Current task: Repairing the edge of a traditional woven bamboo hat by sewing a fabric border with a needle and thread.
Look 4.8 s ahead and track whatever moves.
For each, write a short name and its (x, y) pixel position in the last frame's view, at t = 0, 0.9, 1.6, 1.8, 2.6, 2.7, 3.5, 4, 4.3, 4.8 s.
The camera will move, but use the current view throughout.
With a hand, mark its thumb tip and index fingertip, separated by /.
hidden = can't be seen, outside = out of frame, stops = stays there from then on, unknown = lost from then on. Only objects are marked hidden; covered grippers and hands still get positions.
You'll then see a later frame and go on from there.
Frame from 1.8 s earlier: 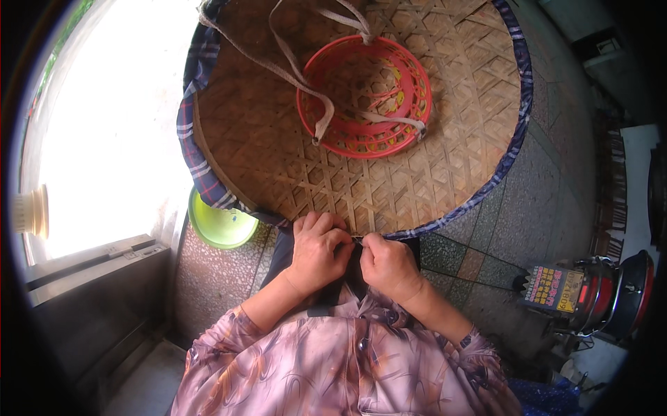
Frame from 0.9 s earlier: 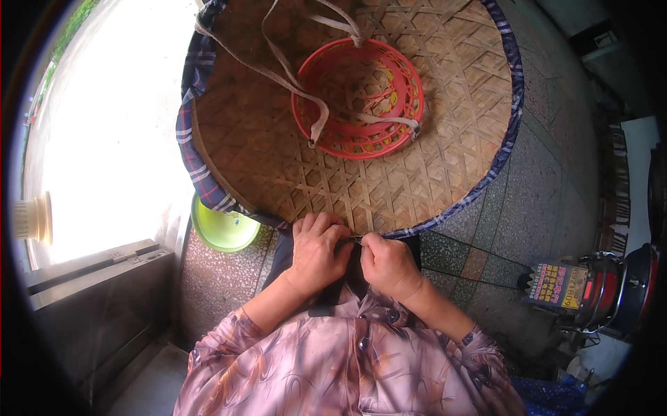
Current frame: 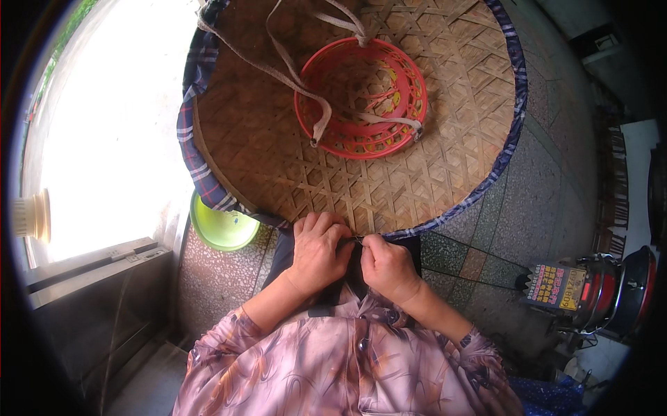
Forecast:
woven bamboo hat with plaid fabric border: (356, 105) (357, 105) (362, 104) (367, 102) (369, 95) (371, 96) stops
sewing needle with thread: (355, 239) (356, 240) hidden hidden hidden hidden hidden (374, 233) stops
right hand: (366, 248)/(365, 244) (363, 251)/(366, 246) (359, 242)/(363, 242) (356, 225)/(361, 223) (361, 226)/(364, 224) (363, 228)/(363, 224) (372, 234)/(373, 229) (382, 227)/(388, 226) (386, 242)/(391, 238) (383, 245)/(387, 240)

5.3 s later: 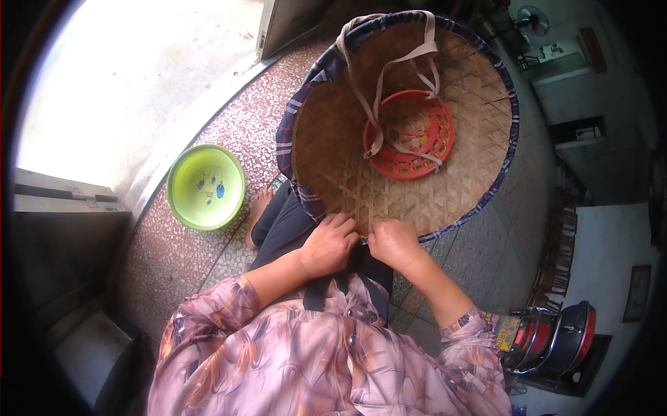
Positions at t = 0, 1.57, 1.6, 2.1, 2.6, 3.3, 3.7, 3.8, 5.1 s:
sewing needle with thread: hidden (373, 199) (376, 196) hidden hidden (374, 234) (369, 282) stops
right hand: (371, 234)/(376, 235) (376, 197)/(370, 199) (381, 194)/(375, 196) (601, 191)/(598, 182) unknown

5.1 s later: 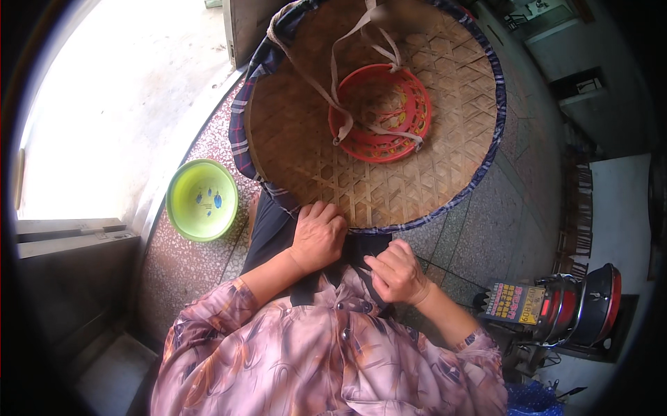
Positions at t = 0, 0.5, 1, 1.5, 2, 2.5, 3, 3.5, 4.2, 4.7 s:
sewing needle with thread: (366, 271) (392, 238) (391, 243) (419, 241) (467, 256) (472, 266) (454, 258) (426, 259) (354, 248) (358, 251)
right hand: (375, 276)/(371, 266) (389, 244)/(393, 239) (385, 242)/(388, 239) (423, 246)/(418, 243) (479, 261)/(473, 260) (479, 269)/(474, 267) (459, 257)/(456, 257) (426, 261)/(424, 263) (356, 252)/(354, 250) (357, 254)/(357, 249)

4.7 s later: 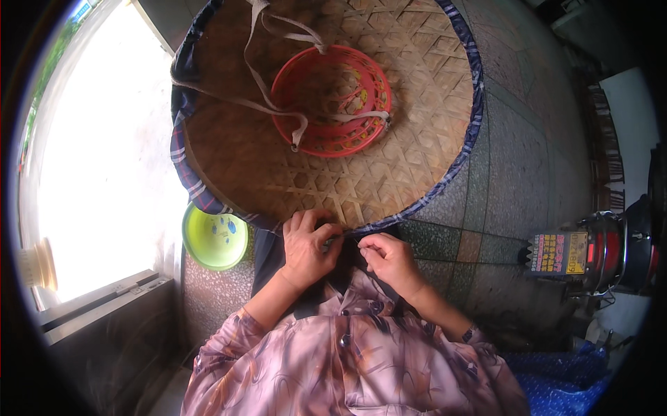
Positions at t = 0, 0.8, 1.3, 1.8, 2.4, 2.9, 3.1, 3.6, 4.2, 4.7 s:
sewing needle with thread: (364, 248) (354, 241) (352, 241) (353, 240) (347, 235) (345, 236) stops
right hand: (363, 251)/(362, 246) (358, 244)/(358, 242) (357, 242)/(357, 242) (357, 242)/(357, 241) (353, 239)/(354, 238) (353, 240)/(353, 238) (352, 241)/(354, 240) (350, 244)/(351, 240) stops

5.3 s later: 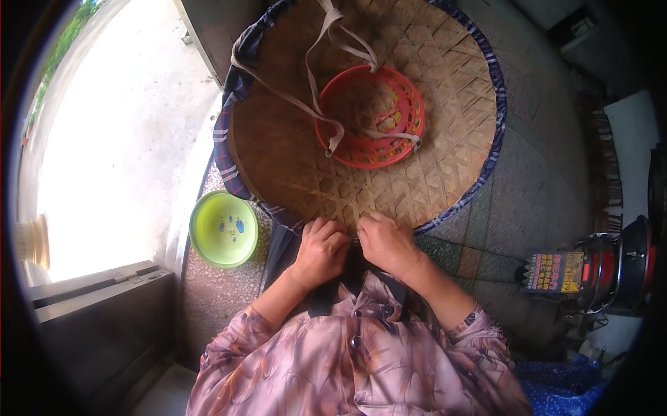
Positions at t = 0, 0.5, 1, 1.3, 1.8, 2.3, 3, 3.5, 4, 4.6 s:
woven bamboo hat with plaid fabric border: (365, 116) (359, 109) (394, 122) (357, 109) (369, 114) (370, 113) (363, 118) stops
sewing needle with thread: (354, 238) hidden hidden hidden hidden hidden (524, 155) (471, 226) (438, 261) (385, 259)
left hand: (344, 247)/(347, 244) (338, 247)/(336, 236) (367, 245)/(365, 234) (344, 246)/(342, 241) stops
right hand: (361, 234)/(364, 231) (353, 236)/(355, 232) (380, 226)/(384, 218) (357, 220)/(360, 218) (368, 221)/(371, 222) (365, 231)/(369, 228) (532, 153)/(523, 150) unknown

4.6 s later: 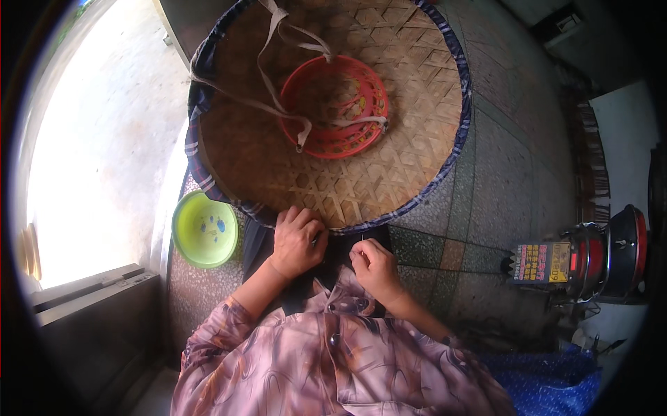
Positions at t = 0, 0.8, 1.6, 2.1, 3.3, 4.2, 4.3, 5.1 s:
left hand: (324, 234)/(321, 231) (322, 233)/(319, 230) (323, 235)/(322, 222) (309, 232)/(311, 221) (317, 248)/(319, 228) (316, 247)/(323, 236) (317, 247)/(323, 237) (324, 245)/(322, 240)
right hand: (352, 254)/(355, 251) (351, 267)/(352, 265) (335, 236)/(330, 222) (343, 230)/(341, 226) (344, 238)/(339, 227) (347, 238)/(341, 227) (347, 239)/(341, 228) (343, 238)/(342, 235)

